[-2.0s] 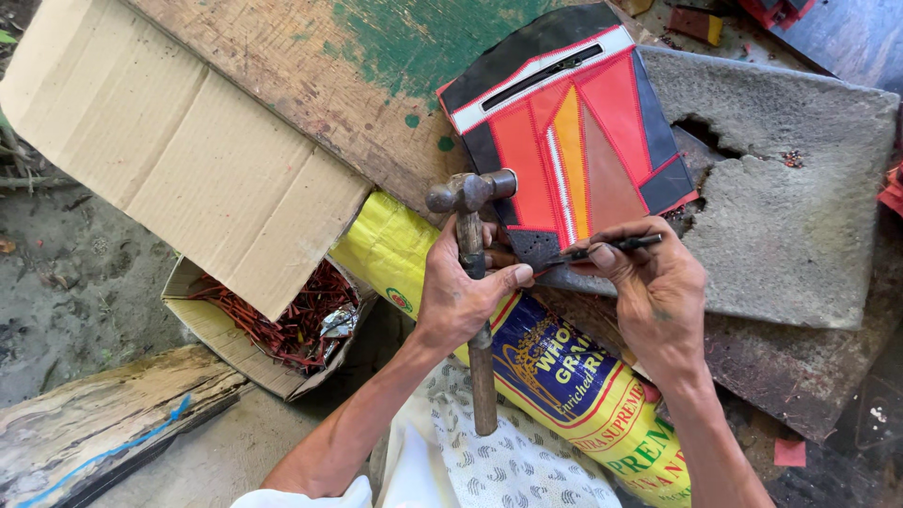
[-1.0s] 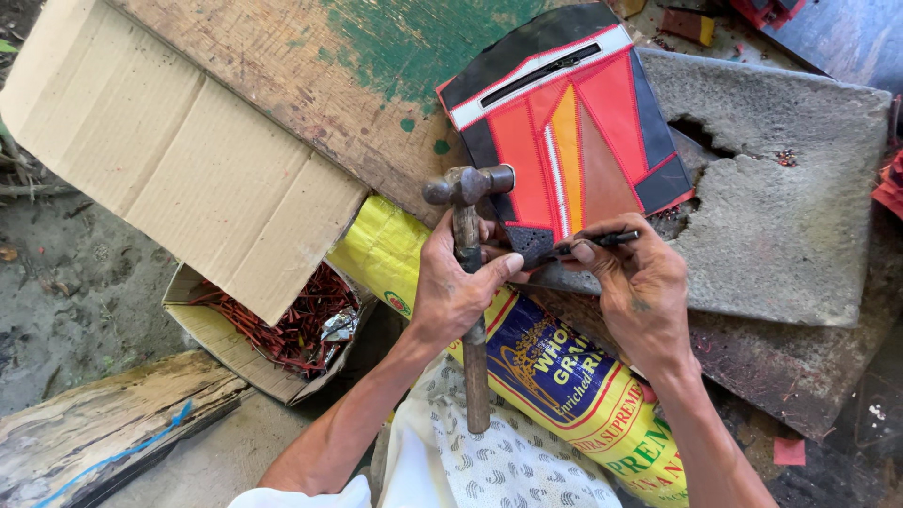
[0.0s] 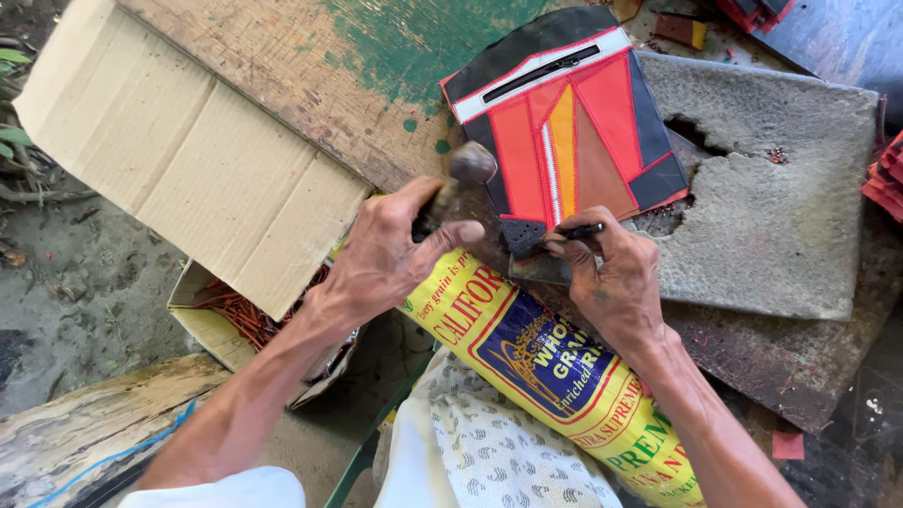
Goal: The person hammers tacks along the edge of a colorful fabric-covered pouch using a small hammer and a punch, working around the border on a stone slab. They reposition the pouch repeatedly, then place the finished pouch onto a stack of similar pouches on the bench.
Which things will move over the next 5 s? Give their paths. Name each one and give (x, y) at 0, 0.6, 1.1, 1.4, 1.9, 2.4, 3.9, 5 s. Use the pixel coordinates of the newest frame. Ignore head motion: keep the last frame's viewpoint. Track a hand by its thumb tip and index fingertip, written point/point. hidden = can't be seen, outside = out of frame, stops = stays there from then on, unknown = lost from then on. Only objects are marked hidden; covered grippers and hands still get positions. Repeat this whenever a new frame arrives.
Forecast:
ball-peen hammer with wooden handle: (440, 205) (573, 203) (539, 193) (512, 187) (517, 194) (603, 138) (541, 204) (351, 196)
thin black metal punch: (569, 234) (572, 229) (575, 224) (579, 224) (577, 229) (584, 225) (581, 224) (602, 220)
left hand: (482, 231)/(451, 205) (573, 240)/(549, 221) (528, 230)/(493, 221) (514, 217)/(478, 206) (516, 223)/(482, 210) (577, 212)/(535, 193) (536, 237)/(500, 222) (422, 173)/(403, 141)
right hand: (563, 236)/(566, 228) (557, 238)/(555, 238) (563, 227)/(568, 219) (567, 226)/(566, 221) (566, 231)/(563, 223) (561, 232)/(563, 228) (569, 224)/(563, 207) (605, 214)/(587, 222)

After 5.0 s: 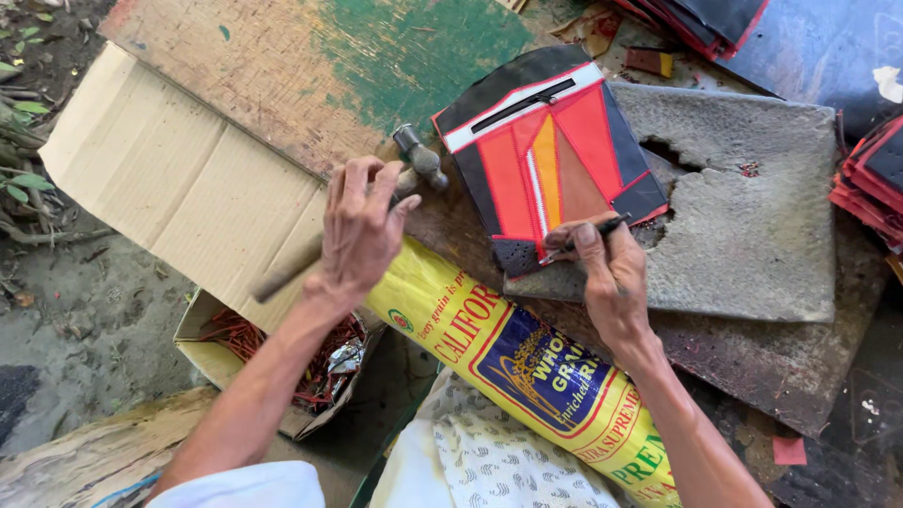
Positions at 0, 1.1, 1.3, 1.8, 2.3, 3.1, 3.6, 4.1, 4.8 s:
ball-peen hammer with wooden handle: (353, 223) (355, 225) (355, 225) (355, 225) (355, 225) (355, 227) (329, 216) (370, 241) (377, 252)
thin black metal punch: (588, 236) (681, 332) (682, 311) (646, 268) (625, 217) (566, 228) (566, 226) (557, 205) (560, 216)
red, orange and black zippered pouch: (547, 161) (552, 160) (549, 159) (538, 147) stops
left hand: (418, 199)/(399, 171) (469, 211)/(451, 192) (500, 230)/(480, 211) (466, 188)/(454, 160) (500, 200)/(470, 164) (415, 211)/(387, 179) (364, 209)/(341, 207) (396, 248)/(380, 236) (408, 255)/(393, 243)
right hand: (590, 230)/(575, 238) (672, 333)/(672, 322) (668, 311)/(680, 300) (631, 269)/(639, 262) (615, 214)/(616, 209) (557, 232)/(558, 232) (555, 231)/(555, 231) (537, 230)/(557, 219) (548, 224)/(548, 225)

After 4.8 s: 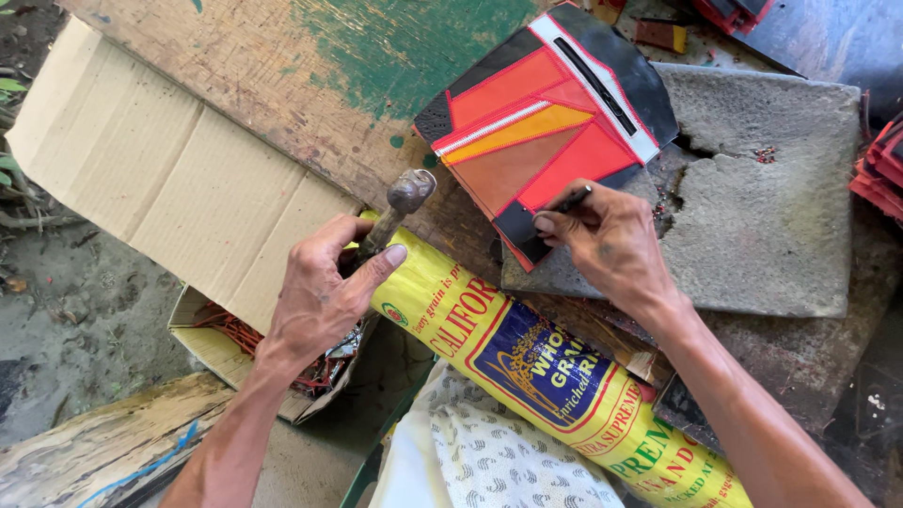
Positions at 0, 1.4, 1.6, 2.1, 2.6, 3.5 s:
ball-peen hammer with wooden handle: (367, 247) (528, 204) (530, 201) (624, 153) (529, 194) (623, 132)
left hand: (400, 251)/(384, 237) (523, 238)/(485, 223) (522, 236)/(488, 220) (587, 232)/(562, 190) (523, 227)/(484, 216) (589, 217)/(558, 192)
right hand: (549, 215)/(548, 216) (557, 213)/(551, 188) (557, 213)/(550, 190) (556, 224)/(553, 222) (561, 209)/(555, 195) (560, 222)/(555, 216)

